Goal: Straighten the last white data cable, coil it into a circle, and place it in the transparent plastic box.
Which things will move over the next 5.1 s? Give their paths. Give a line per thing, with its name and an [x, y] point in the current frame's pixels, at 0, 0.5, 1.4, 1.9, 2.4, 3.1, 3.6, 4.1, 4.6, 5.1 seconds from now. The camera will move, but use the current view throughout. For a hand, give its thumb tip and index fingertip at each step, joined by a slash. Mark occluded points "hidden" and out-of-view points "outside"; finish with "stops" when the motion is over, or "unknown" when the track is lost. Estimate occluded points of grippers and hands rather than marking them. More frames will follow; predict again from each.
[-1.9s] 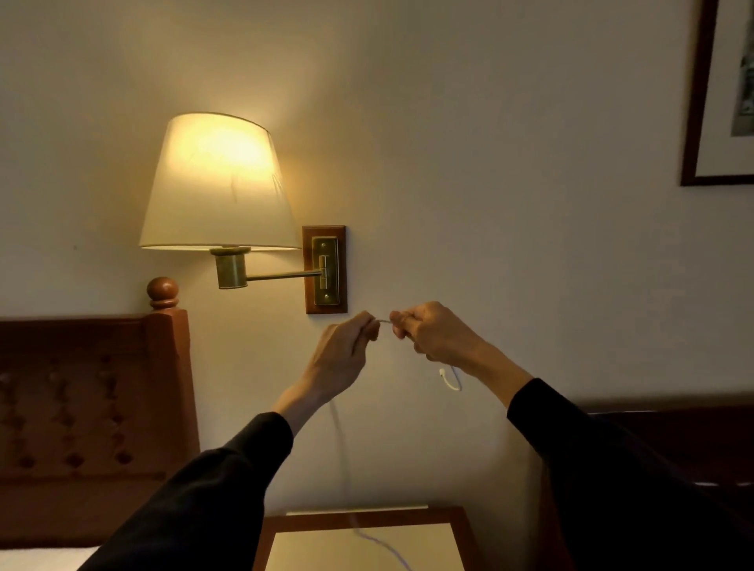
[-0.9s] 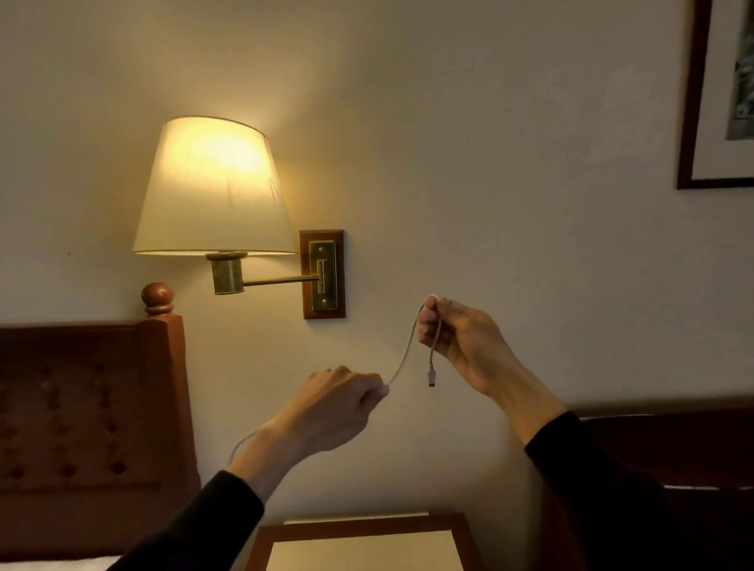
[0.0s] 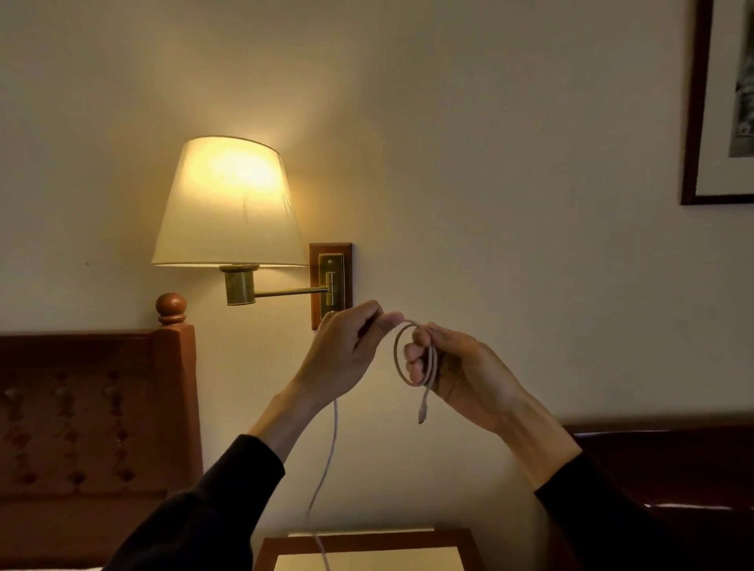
white data cable: [413, 353] [436, 315] [391, 383] [409, 379] [387, 387] [410, 362] [396, 396] [378, 413] [384, 402] [376, 404]
left hand: [400, 315]/[387, 338] [362, 384]/[365, 406] [367, 347]/[368, 360] [397, 469]/[373, 493] [388, 390]/[383, 406] [329, 393]/[329, 422] [390, 424]/[382, 445] [365, 373]/[360, 392] [352, 401]/[363, 395] [359, 381]/[368, 379]
right hand: [422, 329]/[421, 343] [460, 293]/[461, 298] [398, 352]/[381, 378] [412, 345]/[393, 358] [384, 363]/[371, 388] [418, 328]/[404, 342] [391, 372]/[381, 393] [388, 377]/[374, 410] [397, 368]/[392, 390] [390, 369]/[381, 395]

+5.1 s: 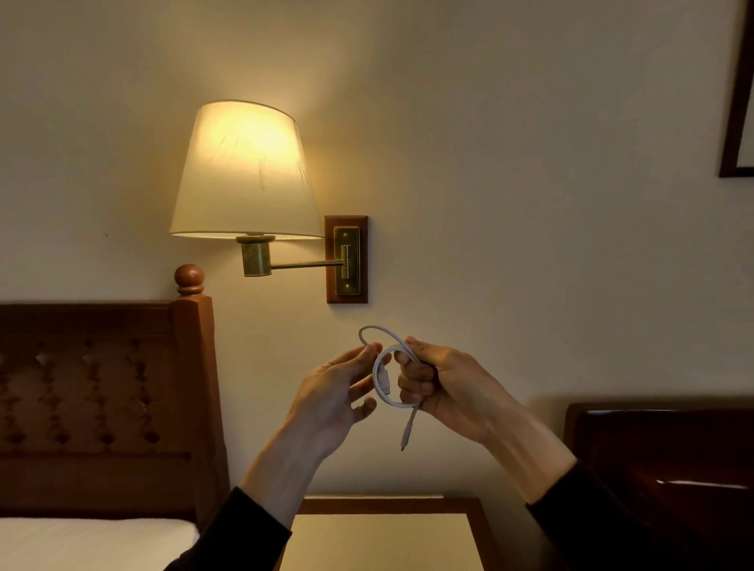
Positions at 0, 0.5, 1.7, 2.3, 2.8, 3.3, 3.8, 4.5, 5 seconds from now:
white data cable: [395, 373] [396, 355] [391, 373] [385, 368] [383, 370] [380, 373] [386, 374] [388, 391] [388, 399]
left hand: [378, 351]/[387, 350] [387, 359]/[400, 378] [371, 346]/[384, 382] [365, 344]/[377, 380] [356, 346]/[364, 382] [351, 352]/[365, 381] [355, 360]/[373, 393] [365, 371]/[379, 403] [377, 398]/[381, 396]
right hand: [410, 339]/[401, 365] [413, 324]/[393, 349] [406, 349]/[390, 358] [401, 367]/[400, 364] [400, 387]/[410, 374] [396, 411]/[408, 391] [422, 372]/[428, 367] [398, 379]/[386, 393] [409, 396]/[400, 379]

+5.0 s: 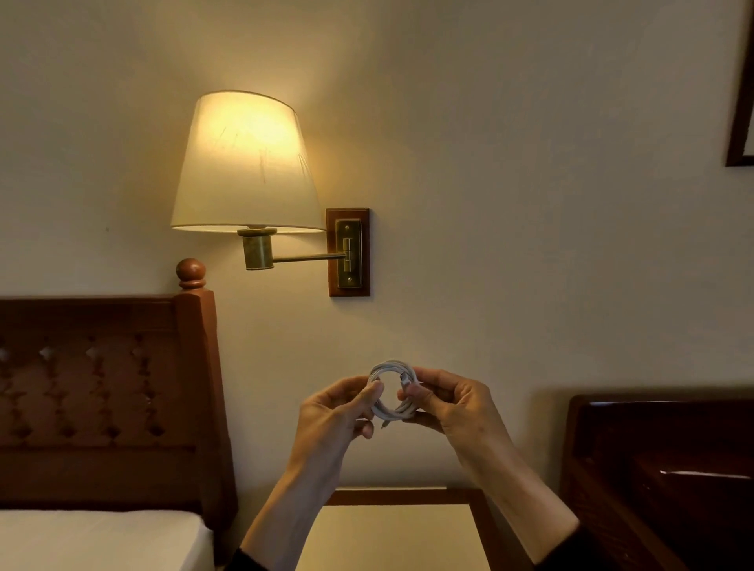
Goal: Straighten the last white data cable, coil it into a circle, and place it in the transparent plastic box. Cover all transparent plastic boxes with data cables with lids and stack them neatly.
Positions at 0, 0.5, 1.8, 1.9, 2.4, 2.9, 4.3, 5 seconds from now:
white data cable: [392, 391] outside outside outside outside hidden hidden hidden
left hand: [381, 390]/[385, 388] outside outside outside outside outside outside outside
right hand: [413, 388]/[404, 371] outside outside outside outside/[333, 548] outside outside outside

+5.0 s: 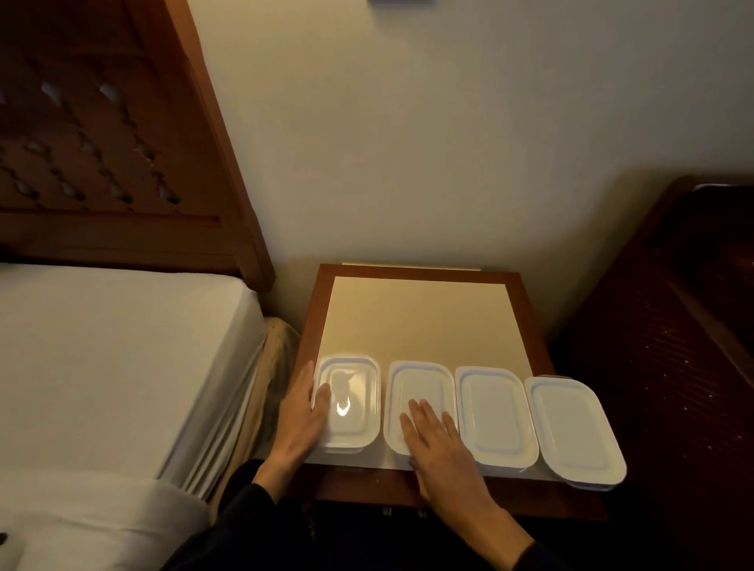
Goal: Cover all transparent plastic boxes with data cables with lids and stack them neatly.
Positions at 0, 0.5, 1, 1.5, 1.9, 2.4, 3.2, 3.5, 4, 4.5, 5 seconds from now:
white plastic lid: [349, 400] [378, 402] [387, 409] hidden hidden hidden hidden hidden hidden hidden hidden
transparent plastic box: [346, 431] [384, 439] [415, 445] stops
plastic box with white lid: [419, 406] [456, 399] [453, 401] [445, 439] stops
plastic box with white lid: [495, 418] [495, 418] [495, 418] [495, 418] [497, 413] [465, 367] [448, 418] stops
plastic box with white lid: [574, 431] [574, 431] [574, 431] [574, 431] [574, 431] [574, 431] [574, 431] [575, 428] [470, 343] [426, 345] [424, 345]
left hand: [329, 382]/[318, 359] [353, 400]/[367, 401] [368, 387]/[372, 383] [356, 413]/[350, 381] [363, 416]/[353, 380] stops
right hand: [414, 492]/[405, 430] [431, 445]/[417, 395] [420, 443]/[406, 399] [423, 449]/[420, 384] [472, 461]/[466, 413] [428, 411]/[425, 359] [492, 369]/[507, 339] [508, 410]/[558, 373] [414, 323]/[467, 279] [378, 328]/[427, 289] [373, 323]/[433, 283]

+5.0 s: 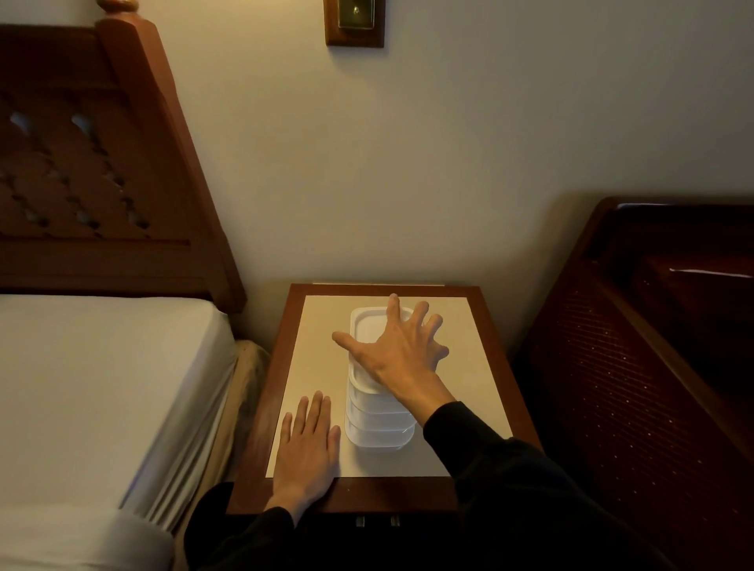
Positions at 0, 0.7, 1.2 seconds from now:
transparent plastic box: [379, 439] [380, 437] [356, 373]
plastic box with white lid: [381, 423] [382, 424] [357, 363]
plastic box with white lid: [379, 404] [385, 407] [357, 346]
plastic box with white lid: [388, 351] [389, 355] [356, 312]
left hand: [334, 426]/[323, 393] [347, 373]/[358, 369] [322, 368]/[320, 363]
right hand: [339, 332]/[394, 294] [374, 449]/[384, 457] [407, 375]/[398, 374]

